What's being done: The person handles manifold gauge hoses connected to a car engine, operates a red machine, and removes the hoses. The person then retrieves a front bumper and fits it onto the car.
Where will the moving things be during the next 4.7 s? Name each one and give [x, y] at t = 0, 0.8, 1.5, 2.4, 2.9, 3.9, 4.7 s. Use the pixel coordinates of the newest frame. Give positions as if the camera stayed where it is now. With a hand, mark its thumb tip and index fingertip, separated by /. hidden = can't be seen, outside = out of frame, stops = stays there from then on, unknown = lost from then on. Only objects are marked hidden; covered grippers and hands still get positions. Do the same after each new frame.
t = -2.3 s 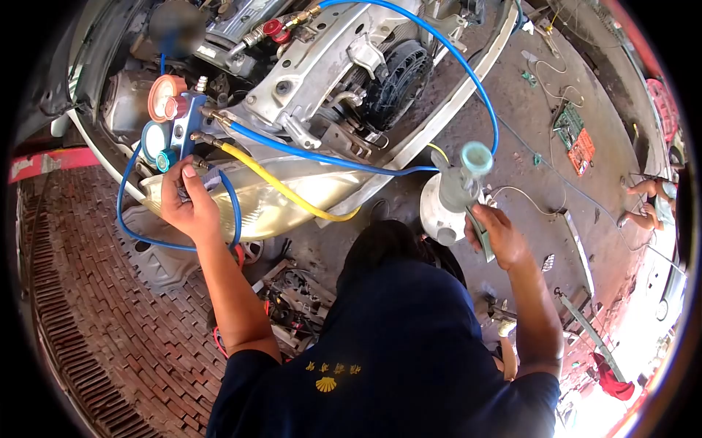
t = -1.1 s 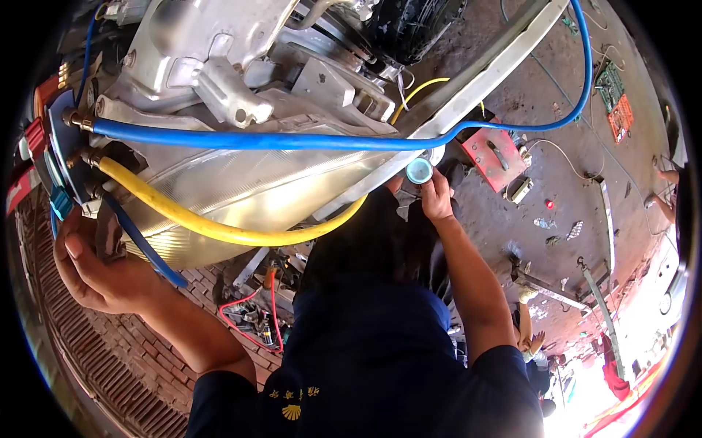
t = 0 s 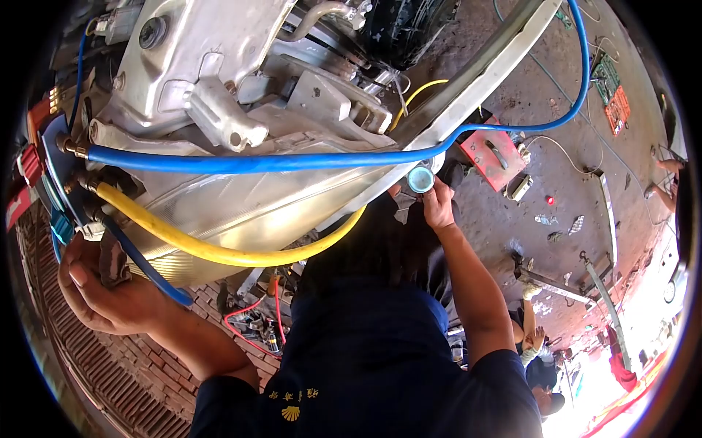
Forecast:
white pump spray bottle: [423, 170] [425, 171] [427, 173] [492, 282] [486, 272] [502, 264] [505, 275]
small silvery piece: [111, 257] [112, 257] [111, 257] [103, 263] [98, 275] [99, 266] [98, 268]
right hand: [425, 182]/[418, 186] [426, 186]/[421, 186] [428, 189]/[422, 188] [524, 327]/[499, 330] [535, 312]/[500, 320] [563, 301]/[516, 321] [585, 308]/[522, 329]

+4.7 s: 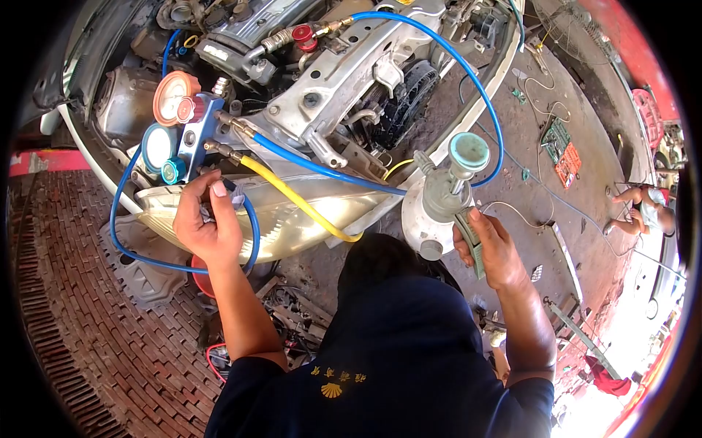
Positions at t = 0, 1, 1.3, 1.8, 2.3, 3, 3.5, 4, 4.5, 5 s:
white pump spray bottle: [440, 206] [438, 207] [468, 224] [498, 320] [496, 377] [489, 396] [501, 396] [503, 389] [498, 389] [498, 391]
left hand: [215, 183]/[214, 176] [216, 182]/[213, 173] [230, 226]/[226, 217] [506, 346]/[515, 327] [513, 392]/[518, 387] [501, 410]/[508, 407] [509, 416]/[517, 412] [510, 412]/[519, 408] [504, 409]/[512, 405] [500, 403]/[508, 397]
right hand: [474, 208]/[458, 238] [468, 214]/[457, 242] [479, 249]/[464, 252] [478, 345]/[479, 338] [488, 392]/[485, 387] [482, 404]/[478, 400] [489, 403]/[486, 397] [491, 398]/[492, 391] [485, 399]/[490, 393] [492, 404]/[508, 390]

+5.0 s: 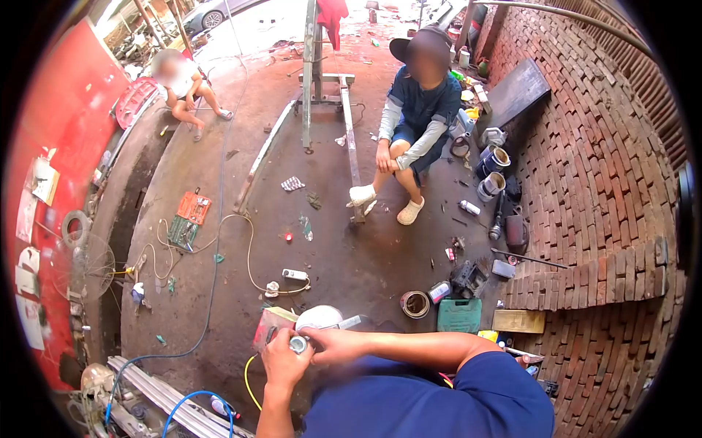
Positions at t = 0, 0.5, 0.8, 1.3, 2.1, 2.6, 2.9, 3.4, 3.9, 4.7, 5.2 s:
white pump spray bottle: [317, 325] [318, 318] [330, 309] [362, 293] [373, 275] [366, 274] [366, 278] [355, 289] [342, 295] stops
small silvery piece: hidden hidden [290, 347] [292, 381] [296, 415] [299, 412] [302, 424] outside hidden hidden hidden
left hand: [309, 343]/[296, 337] [320, 347]/[301, 332] [307, 343]/[287, 323] [289, 370]/[280, 367] [291, 404]/[290, 409] [294, 401]/[292, 407] [295, 413]/[294, 419] [311, 434]/outside outside outside outside
right hand: [313, 359]/[295, 332] [306, 342]/[301, 335] [317, 323]/[316, 320] [355, 298]/[357, 300] [383, 279]/[386, 279] [378, 275]/[380, 275] [379, 274]/[382, 277] [362, 298]/[367, 299] [318, 295]/[324, 293] [225, 374]/[230, 371] outside

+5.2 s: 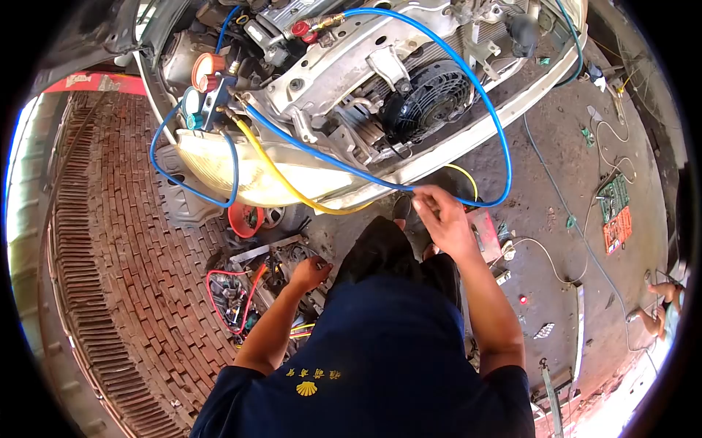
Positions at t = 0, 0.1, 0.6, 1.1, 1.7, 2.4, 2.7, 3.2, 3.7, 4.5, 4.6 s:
small silvery piece: hidden hidden hidden hidden hidden [485, 267] [507, 288] [509, 280] [448, 249] hidden hidden
left hand: [331, 266]/[324, 264] [329, 266]/[323, 265] [320, 244]/[316, 247] [320, 240]/[316, 243] [331, 245]/[328, 240] [491, 253]/[497, 235] [523, 264]/[500, 272] [534, 267]/[518, 273] [462, 244]/[460, 244] [477, 206]/[481, 201] [477, 207]/[478, 204]
right hand: [419, 202]/[419, 193] [403, 185]/[405, 168] [409, 95]/[385, 101] [411, 104]/[381, 113] [464, 208]/[451, 210] [495, 328]/[505, 266] [501, 339]/[499, 290] [495, 339]/[498, 320] [436, 349]/[429, 350] [375, 356]/[367, 358] [374, 357]/[366, 359]

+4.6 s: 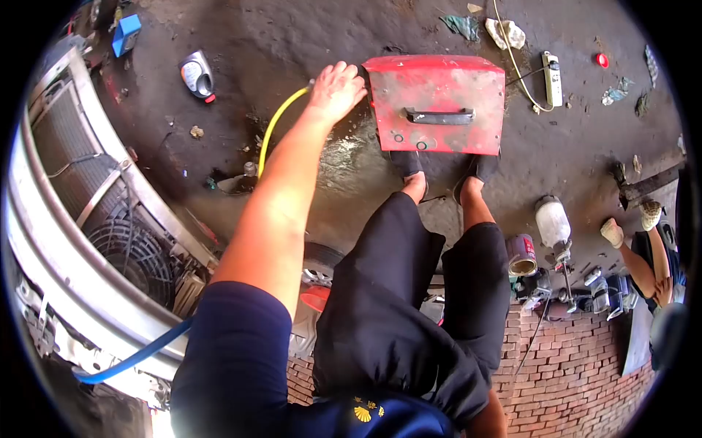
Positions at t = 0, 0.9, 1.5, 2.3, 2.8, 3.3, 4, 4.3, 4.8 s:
left hand: [363, 92]/[356, 88] [367, 90]/[358, 86] [365, 91]/[362, 80] [363, 110]/[363, 95] [302, 414]/[302, 402] outside [171, 420]/[172, 418] [171, 418]/[170, 417] outside
right hand: [481, 378]/[478, 380] [475, 386]/[471, 387] [527, 227]/[522, 221] [445, 225]/[436, 223] [377, 344]/[385, 324] outside [159, 414]/[148, 410] [164, 430]/[149, 423] outside

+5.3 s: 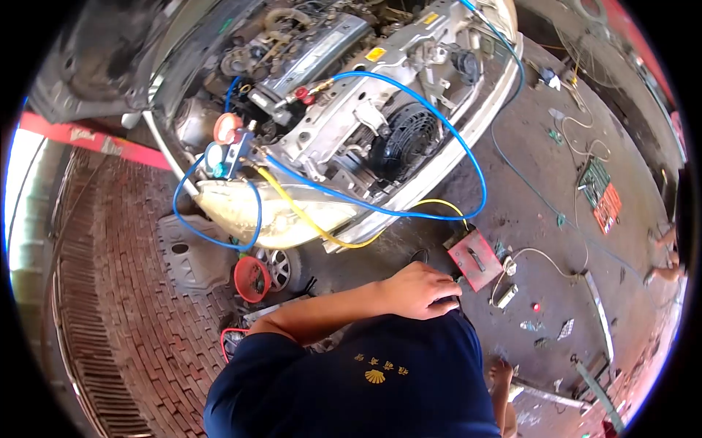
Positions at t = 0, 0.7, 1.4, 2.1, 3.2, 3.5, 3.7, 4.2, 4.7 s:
yellow hose: [335, 241] [335, 241] [335, 241] [351, 245] [351, 249] [360, 242] stops
left hand: [452, 306]/[454, 295] [433, 307]/[433, 297] [425, 286]/[423, 279] [366, 243]/[366, 257] [366, 248]/[360, 260] [401, 269]/[391, 271] [429, 277]/[422, 273] [463, 234]/[468, 231] [470, 231]/[470, 228]
right hand: [500, 358]/[497, 361] [520, 308]/[516, 312] [510, 336]/[508, 341] [512, 345]/[508, 349] [517, 333]/[514, 338] [510, 335]/[510, 338] [497, 322]/[496, 325] [486, 262]/[490, 262] [483, 251]/[484, 254]

